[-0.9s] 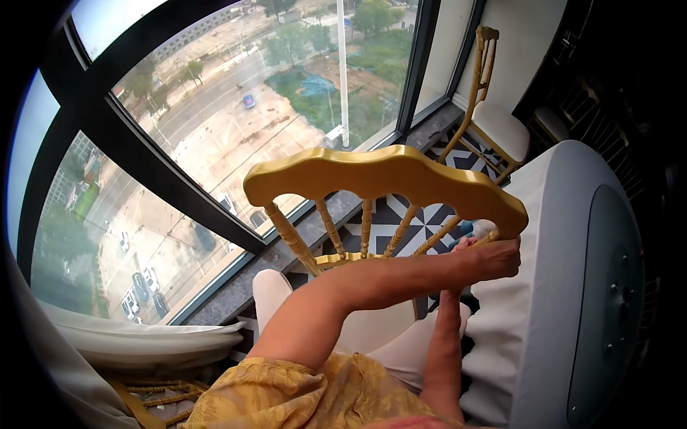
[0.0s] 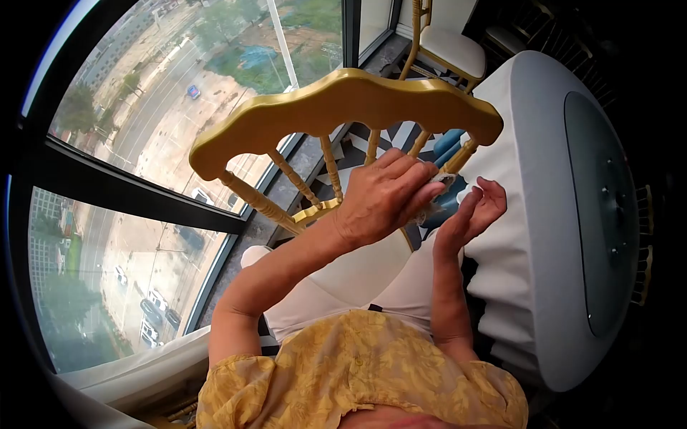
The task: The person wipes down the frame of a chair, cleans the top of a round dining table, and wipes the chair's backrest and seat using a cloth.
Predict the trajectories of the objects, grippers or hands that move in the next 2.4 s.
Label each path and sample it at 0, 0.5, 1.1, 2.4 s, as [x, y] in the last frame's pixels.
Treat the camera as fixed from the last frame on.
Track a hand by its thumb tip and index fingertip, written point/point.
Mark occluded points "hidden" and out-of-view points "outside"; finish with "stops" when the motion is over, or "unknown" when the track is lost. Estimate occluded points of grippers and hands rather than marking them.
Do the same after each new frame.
small grey cloth: [436, 193] [460, 198] [494, 113] [458, 151]
left hand: [433, 184]/[432, 170] [467, 177]/[469, 151] [267, 60]/[251, 81] [281, 71]/[256, 100]
right hand: [461, 197]/[479, 177] [464, 194]/[459, 166] [508, 127]/[495, 105] [451, 145]/[458, 132]

